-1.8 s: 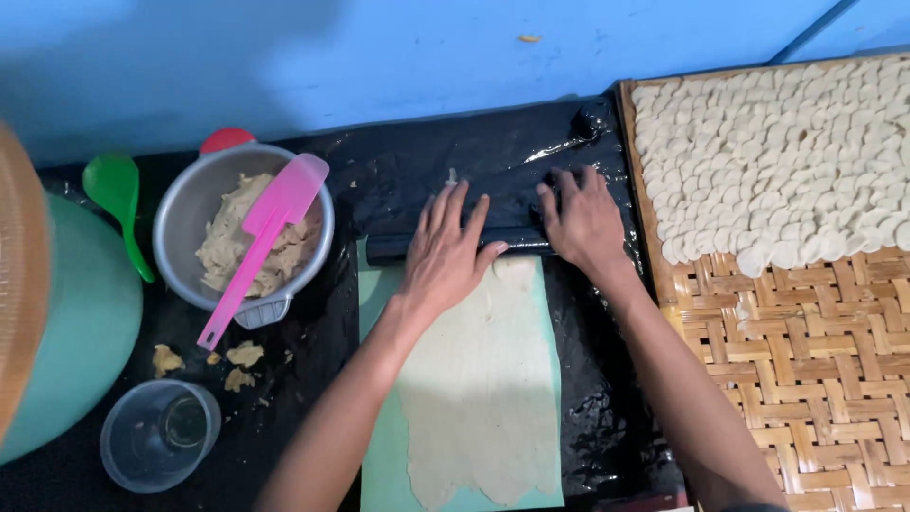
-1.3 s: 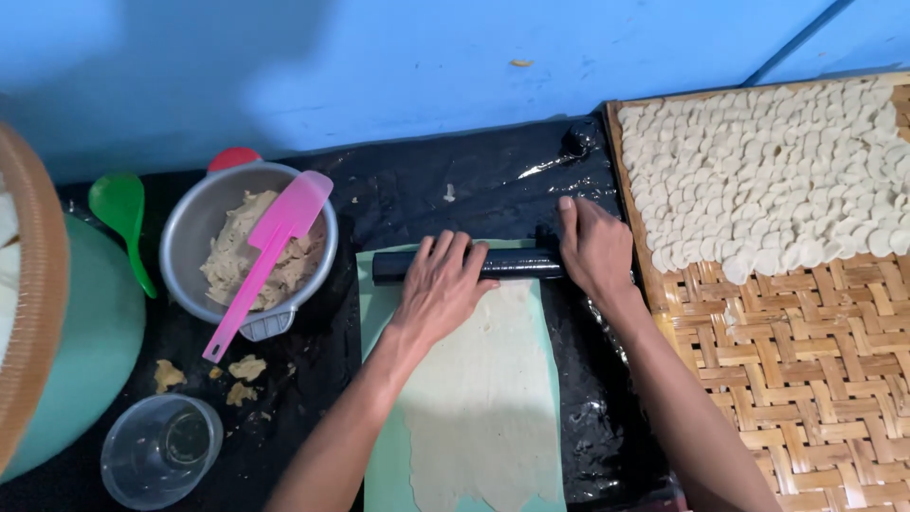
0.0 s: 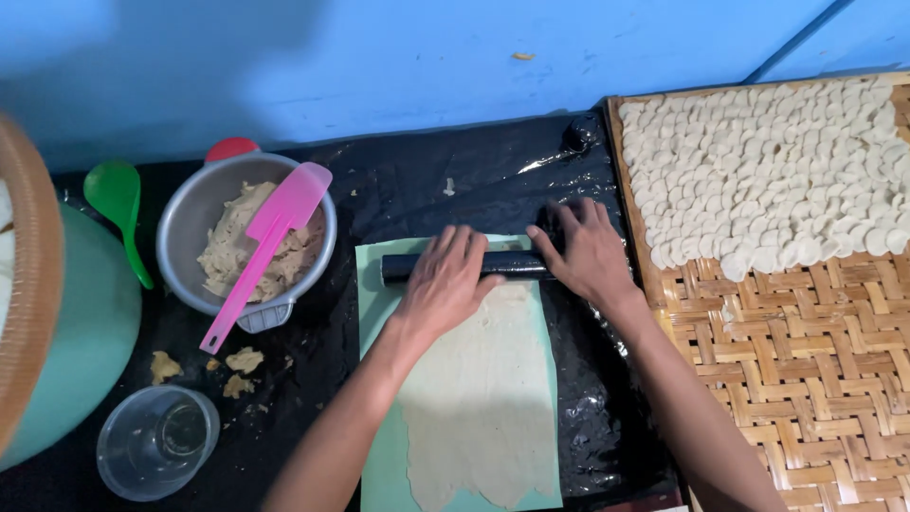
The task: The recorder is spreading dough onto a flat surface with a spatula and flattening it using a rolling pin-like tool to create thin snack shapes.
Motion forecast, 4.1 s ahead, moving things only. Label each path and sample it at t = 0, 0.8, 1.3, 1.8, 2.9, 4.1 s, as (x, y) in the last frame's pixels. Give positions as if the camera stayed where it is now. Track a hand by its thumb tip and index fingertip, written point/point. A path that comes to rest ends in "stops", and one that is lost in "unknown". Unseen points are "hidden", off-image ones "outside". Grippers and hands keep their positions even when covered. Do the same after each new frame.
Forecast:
black rolling pin: (495, 265) (495, 263) (495, 304) (497, 329) (500, 269) (505, 313)
left hand: (497, 276)/(480, 240) (485, 229)/(459, 182) (483, 322)/(468, 269) (457, 351)/(475, 316) (498, 248)/(477, 205) (495, 301)/(467, 252)
right hand: (535, 229)/(553, 202) (540, 222)/(561, 181) (547, 318)/(570, 271) (563, 328)/(572, 309) (553, 233)/(561, 204) (560, 293)/(577, 246)

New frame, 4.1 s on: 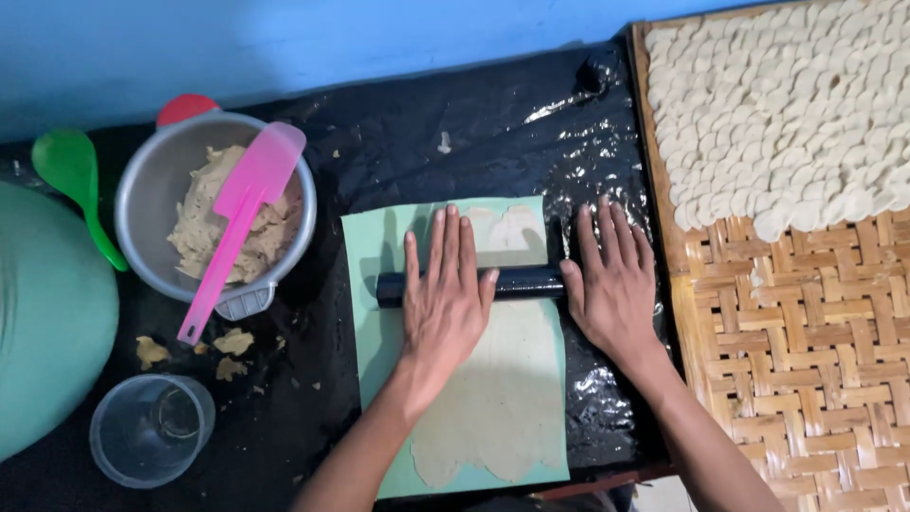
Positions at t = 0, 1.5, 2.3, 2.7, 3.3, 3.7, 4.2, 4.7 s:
black rolling pin: (505, 284) (503, 310) (502, 335) (493, 343) (375, 292) (424, 234) (383, 221) (398, 225)
green sheet with flattened dough: (455, 343) (455, 343) (455, 343) (455, 343) (463, 340) (525, 298) (520, 307) (520, 307)
left hand: (494, 272)/(462, 220) (500, 290)/(468, 239) (503, 352)/(475, 300) (475, 379)/(471, 337) (366, 348)/(340, 326) (411, 286)/(394, 263) (375, 288)/(331, 253) (230, 263)/(217, 229)
right hand: (565, 261)/(585, 209) (547, 274)/(566, 222) (549, 338)/(571, 284) (572, 270)/(577, 233) (554, 226)/(549, 219) (620, 186)/(618, 180) (637, 190)/(639, 190) (455, 241)/(455, 224)

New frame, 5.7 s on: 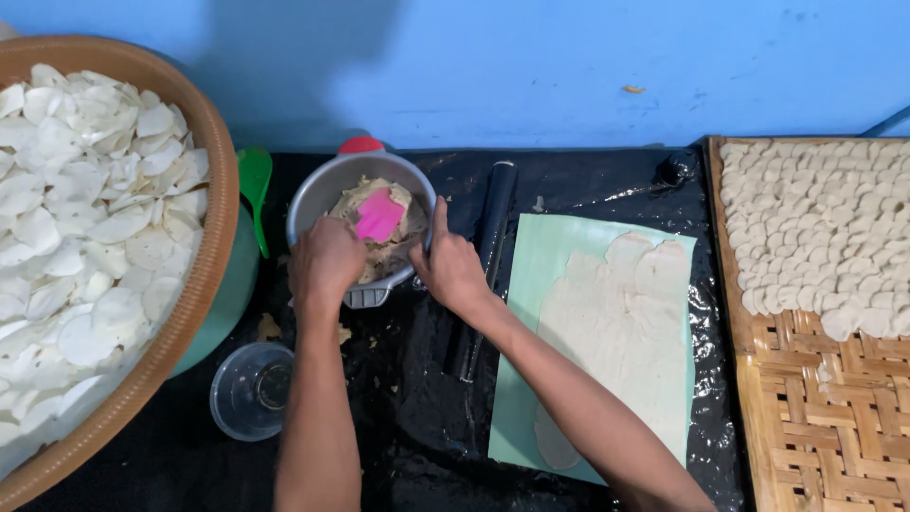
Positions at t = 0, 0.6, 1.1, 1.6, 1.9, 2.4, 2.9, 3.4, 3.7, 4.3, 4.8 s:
pink spatula: (355, 239) (378, 236) (433, 276) (511, 364) (523, 378) (515, 390) (504, 383) (517, 391) (507, 400) (383, 234) (380, 222)
green sheet with flattened dough: (597, 346) (597, 346) (597, 346) (639, 298) (630, 288) stops
small scoop of dough: hidden hidden (468, 209) (565, 324) (568, 337) (574, 355) (587, 357) (573, 352) (569, 356) (564, 364) (564, 364)
left hand: (351, 231)/(353, 232) (374, 229)/(376, 231) (416, 289)/(416, 279) (493, 389)/(502, 357) (501, 406)/(527, 366) (478, 428)/(521, 379) (482, 424)/(523, 359) (509, 425)/(530, 368) (496, 431)/(515, 384) (382, 252)/(373, 232) (505, 298)/(475, 261)
right hand: (418, 246)/(452, 196) (417, 243)/(455, 194) (470, 418)/(490, 393) (569, 436)/(554, 405) (584, 425)/(579, 400) (583, 421)/(577, 399) (583, 422)/(577, 398) (581, 425)/(575, 399) (581, 425)/(576, 401) (577, 428)/(567, 398) (577, 439)/(563, 407)

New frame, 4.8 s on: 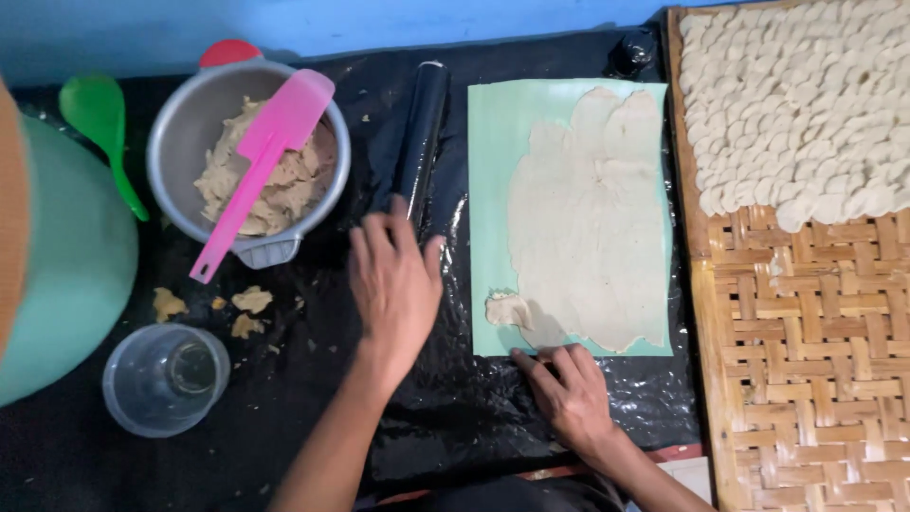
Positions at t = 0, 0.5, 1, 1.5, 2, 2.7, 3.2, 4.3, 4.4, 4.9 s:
black rolling pin: (412, 185) (493, 274) (512, 312) (511, 337) (522, 315) (509, 259) (525, 317) (513, 238) (513, 241) (525, 307)
left hand: (439, 240)/(398, 201) (450, 316)/(438, 267) (474, 343)/(496, 288) (480, 358)/(482, 320) (506, 339)/(483, 284) (493, 262)/(468, 221) (496, 343)/(484, 301) (505, 258)/(480, 218) (503, 267)/(482, 224) (511, 349)/(487, 291)
right hand: (534, 375)/(517, 347) (543, 365)/(540, 344) (555, 307)/(577, 247) (562, 351)/(578, 308) (553, 309)/(567, 256) (559, 161)/(580, 127) (557, 308)/(569, 274) (576, 129)/(576, 114) (570, 151)/(568, 142) (548, 287)/(567, 233)

